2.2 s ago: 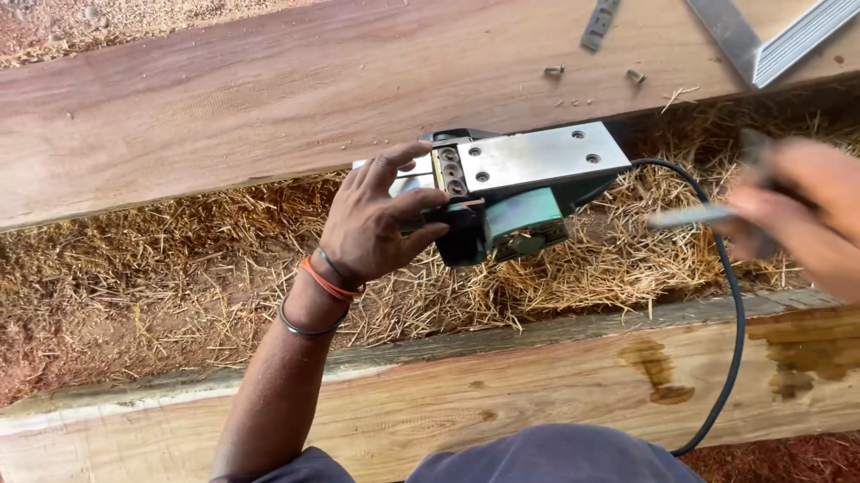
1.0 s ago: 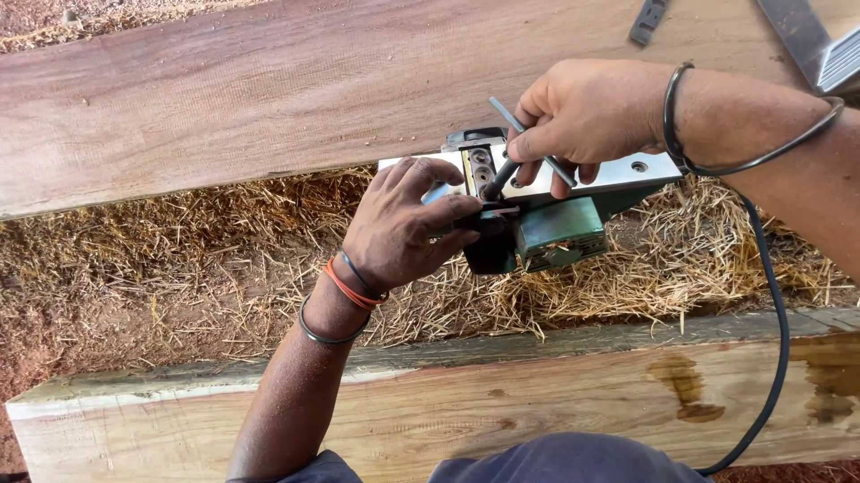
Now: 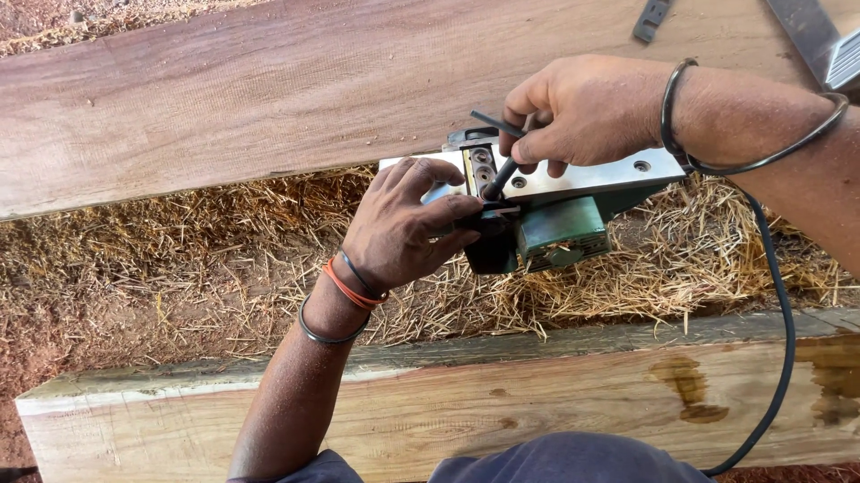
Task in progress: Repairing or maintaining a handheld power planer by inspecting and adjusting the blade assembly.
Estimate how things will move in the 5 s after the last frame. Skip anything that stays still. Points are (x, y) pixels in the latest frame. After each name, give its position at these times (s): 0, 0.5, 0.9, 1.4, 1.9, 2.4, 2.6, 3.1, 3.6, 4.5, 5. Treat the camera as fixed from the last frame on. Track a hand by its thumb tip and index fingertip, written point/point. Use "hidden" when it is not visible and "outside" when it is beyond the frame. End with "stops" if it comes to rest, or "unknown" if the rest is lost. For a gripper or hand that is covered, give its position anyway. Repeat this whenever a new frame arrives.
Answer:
metal T-handle socket wrench: (519, 152) (517, 153) (520, 140) (508, 162) (509, 164) (510, 161) (507, 164) (509, 165) (528, 139) (521, 216) (517, 205)
left hand: (477, 232)/(479, 205) (476, 232)/(478, 207) (475, 233)/(477, 206) (473, 232)/(475, 209) (473, 234)/(473, 211) (472, 233)/(474, 210) (473, 233)/(474, 211) (472, 234)/(474, 213) (473, 237)/(472, 211) (470, 227)/(461, 172) (488, 224)/(465, 135)
right hand: (521, 157)/(516, 160) (530, 153)/(515, 166) (538, 130)/(511, 139) (524, 159)/(503, 162) (527, 161)/(504, 165) (527, 157)/(507, 161) (522, 157)/(500, 159) (521, 158)/(502, 162) (541, 133)/(524, 148) (507, 211)/(509, 205) (503, 208)/(509, 210)

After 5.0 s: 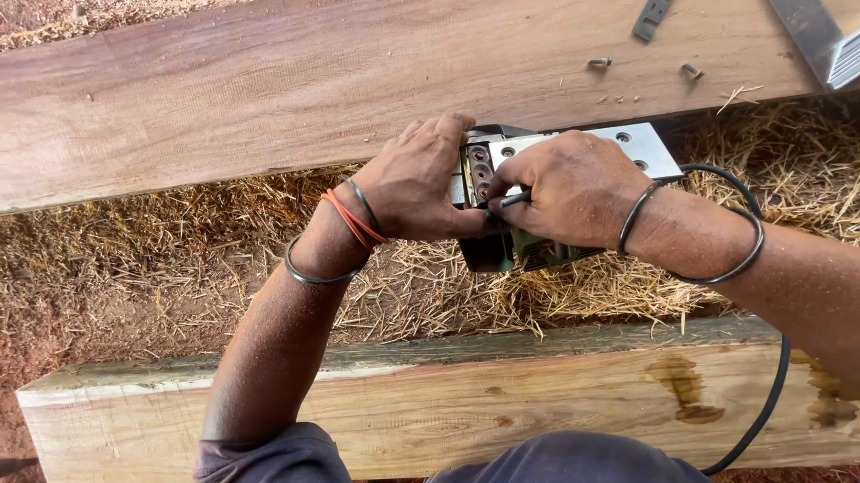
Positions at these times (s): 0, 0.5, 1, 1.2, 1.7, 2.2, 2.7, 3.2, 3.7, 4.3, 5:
metal T-handle socket wrench: (519, 199) (514, 236) (520, 218) (511, 209) (503, 203) (501, 202) (510, 198) (505, 168) (549, 121) (563, 113) (533, 139)
left hand: (488, 218)/(467, 128) (490, 218)/(471, 129) (500, 225)/(472, 138) (500, 224)/(474, 140) (489, 220)/(473, 147) (492, 210)/(477, 146) (481, 210)/(476, 143) (478, 207)/(471, 152) (485, 198)/(469, 155) (472, 198)/(467, 159) (472, 198)/(469, 158)
right hand: (504, 202)/(511, 204) (503, 226)/(508, 213) (505, 211)/(507, 212) (505, 212)/(506, 210) (500, 210)/(502, 207) (496, 208)/(502, 207) (503, 206)/(501, 205) (511, 185)/(508, 188) (562, 136)/(542, 142) (574, 125)/(553, 111) (547, 143)/(535, 126)

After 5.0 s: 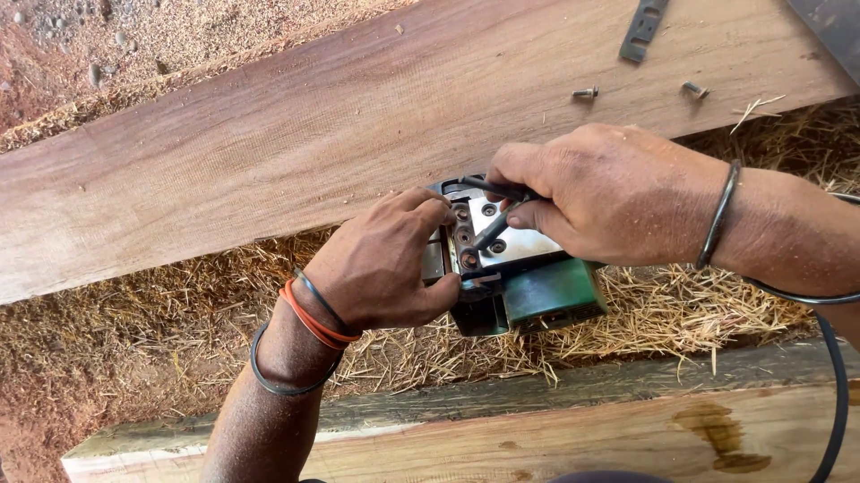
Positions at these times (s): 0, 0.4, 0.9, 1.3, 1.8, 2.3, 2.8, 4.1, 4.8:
metal T-handle socket wrench: (508, 209) (493, 225) (486, 238) (486, 237) (501, 226) (493, 231) (489, 230) (505, 227) (499, 235)
left hand: (449, 275)/(444, 229) (450, 276)/(442, 234) (448, 273)/(442, 235) (450, 274)/(441, 239) (451, 273)/(439, 240) stops
right hand: (523, 213)/(508, 194) (508, 228)/(497, 214) (498, 229)/(451, 204) (495, 230)/(499, 232) (540, 232)/(502, 242) (502, 239)/(511, 222) (499, 238)/(519, 225) (539, 231)/(494, 213) (523, 226)/(502, 225)

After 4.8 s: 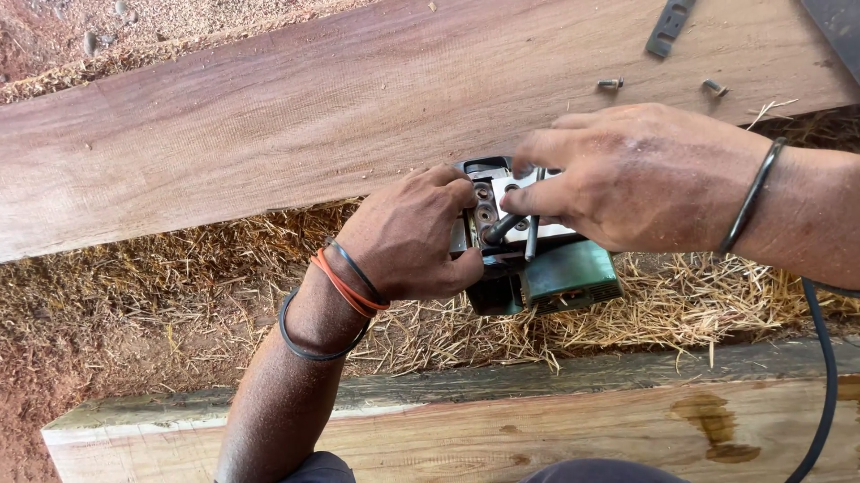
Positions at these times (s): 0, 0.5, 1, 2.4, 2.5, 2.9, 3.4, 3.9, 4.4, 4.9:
metal T-handle socket wrench: (524, 215) (517, 214) (510, 216) (514, 207) (516, 205) (517, 202) (540, 131) (553, 58) (540, 55) (540, 55)
left hand: (476, 247)/(457, 222) (475, 247)/(458, 220) (474, 246)/(457, 221) (476, 249)/(457, 220) (475, 250)/(460, 219) (474, 250)/(460, 218) (474, 248)/(466, 212) (482, 293)/(491, 236) (478, 278)/(487, 239) (468, 276)/(485, 239)
right hand: (550, 207)/(527, 205) (549, 209)/(526, 195) (543, 207)/(526, 198) (527, 198)/(541, 197) (525, 196)/(530, 191) (526, 188)/(526, 180) (552, 127)/(557, 128) (556, 42)/(559, 41) (493, 149)/(511, 154) (476, 189)/(495, 180)

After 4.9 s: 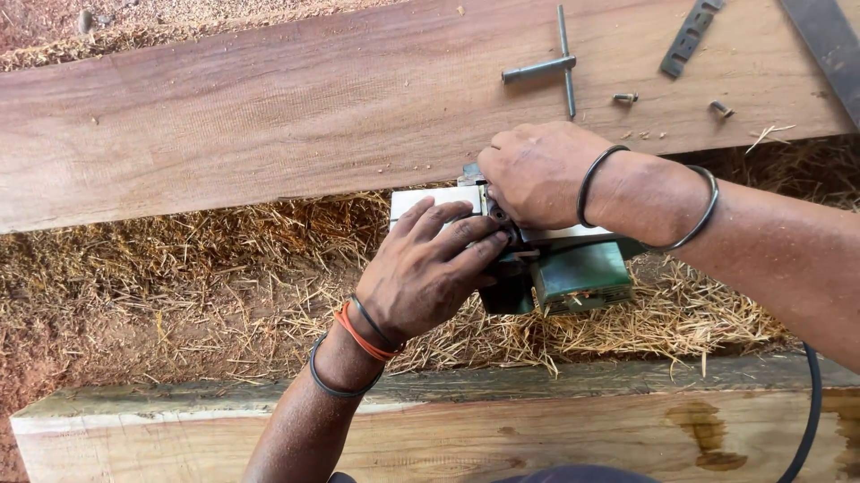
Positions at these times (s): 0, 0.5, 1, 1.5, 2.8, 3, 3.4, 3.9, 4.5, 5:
small metal bolt: (720, 109) (720, 109) (720, 109) (720, 109) (504, 211) (503, 211) hidden hidden hidden hidden
right hand: (492, 187)/(510, 180) (522, 156)/(540, 159) (652, 90)/(655, 80) (751, 109)/(767, 89) (514, 204)/(517, 198) (518, 205)/(519, 199) (508, 205)/(527, 197) (503, 209)/(520, 186) (497, 203)/(513, 188) (501, 201)/(519, 189)

